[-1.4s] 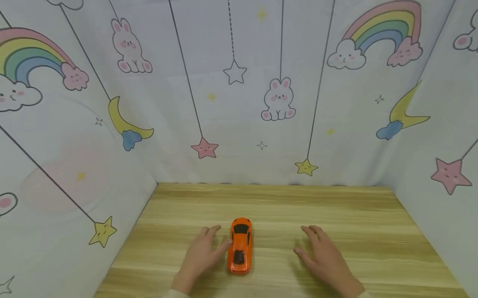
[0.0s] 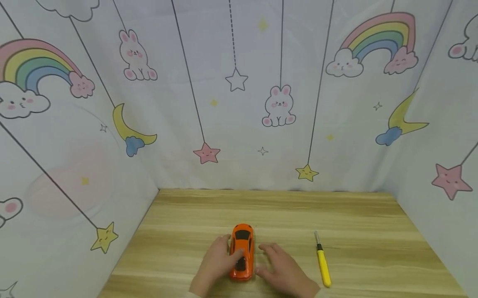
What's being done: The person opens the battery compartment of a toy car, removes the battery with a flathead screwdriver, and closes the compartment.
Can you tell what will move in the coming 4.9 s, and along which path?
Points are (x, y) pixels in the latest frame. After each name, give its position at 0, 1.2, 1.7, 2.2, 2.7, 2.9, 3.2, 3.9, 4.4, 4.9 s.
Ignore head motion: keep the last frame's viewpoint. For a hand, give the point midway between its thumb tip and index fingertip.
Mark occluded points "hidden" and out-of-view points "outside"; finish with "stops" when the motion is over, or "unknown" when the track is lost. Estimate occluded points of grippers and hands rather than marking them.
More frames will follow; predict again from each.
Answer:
orange toy car: (242, 252) (243, 252) (245, 251) (247, 250) (251, 249) (253, 250) (256, 252) (256, 257) (257, 258) (258, 254)
left hand: (234, 241) (237, 243) (237, 245) (240, 245) (235, 242) (234, 241) (237, 243) (243, 250) (244, 251) (245, 247)
right hand: (251, 254) (241, 258) (241, 257) (244, 257) (252, 255) (257, 253) (260, 251) stops

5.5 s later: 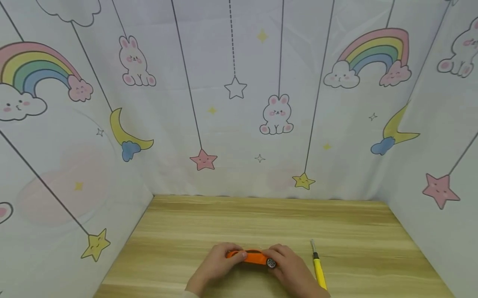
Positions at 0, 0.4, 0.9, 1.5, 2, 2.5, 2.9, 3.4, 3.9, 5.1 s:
left hand: (242, 250) (241, 246) (237, 244) (238, 241) (238, 242) (242, 242) (245, 244) (247, 247) (250, 249) (254, 257)

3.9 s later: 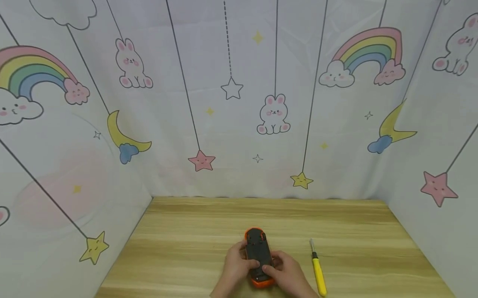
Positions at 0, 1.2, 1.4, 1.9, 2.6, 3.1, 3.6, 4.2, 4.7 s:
black battery cover: (258, 254) (261, 256) (261, 256) (261, 256) (261, 256) (264, 251) (278, 245) (289, 253) (289, 252)
right hand: (261, 257) (262, 254) (262, 252) (259, 251) (260, 251) (265, 241) (280, 239) (289, 243) (291, 244)

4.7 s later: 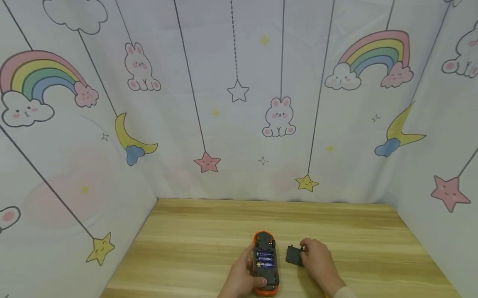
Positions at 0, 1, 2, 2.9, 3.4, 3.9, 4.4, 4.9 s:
yellow-handled flathead screwdriver: (328, 272) (328, 272) (328, 272) (328, 272) (325, 269) (325, 272) (327, 271) (327, 262)
right hand: (296, 248) (270, 250) (287, 246) (310, 254) (314, 263) (315, 271) (318, 267) (317, 257)

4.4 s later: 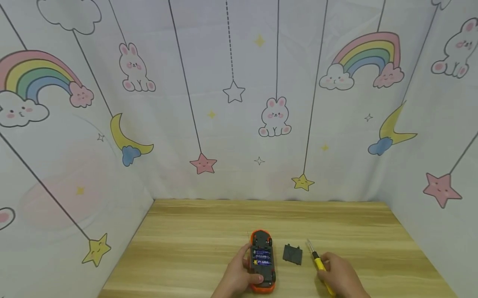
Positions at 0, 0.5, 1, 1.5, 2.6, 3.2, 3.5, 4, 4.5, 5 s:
yellow-handled flathead screwdriver: (320, 266) (320, 257) (311, 254) (297, 259) (290, 247) (285, 245) (277, 247) (278, 247) (295, 251) (294, 249)
right hand: (314, 265) (313, 255) (304, 254) (293, 258) (289, 244) (288, 238) (285, 238) (285, 242) (292, 252) (296, 251)

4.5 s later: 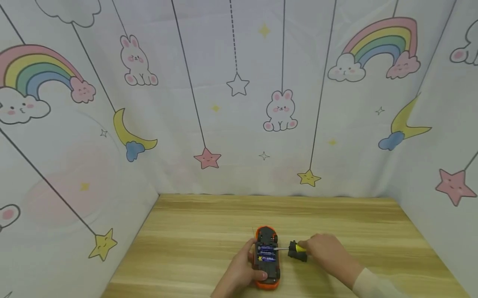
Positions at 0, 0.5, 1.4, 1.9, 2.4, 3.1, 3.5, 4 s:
yellow-handled flathead screwdriver: (300, 248) (300, 247) (290, 248) (291, 248) (292, 247) (302, 254) stops
right hand: (298, 249) (301, 248) (296, 245) (287, 244) (296, 245) (298, 252) (298, 252) (298, 256)

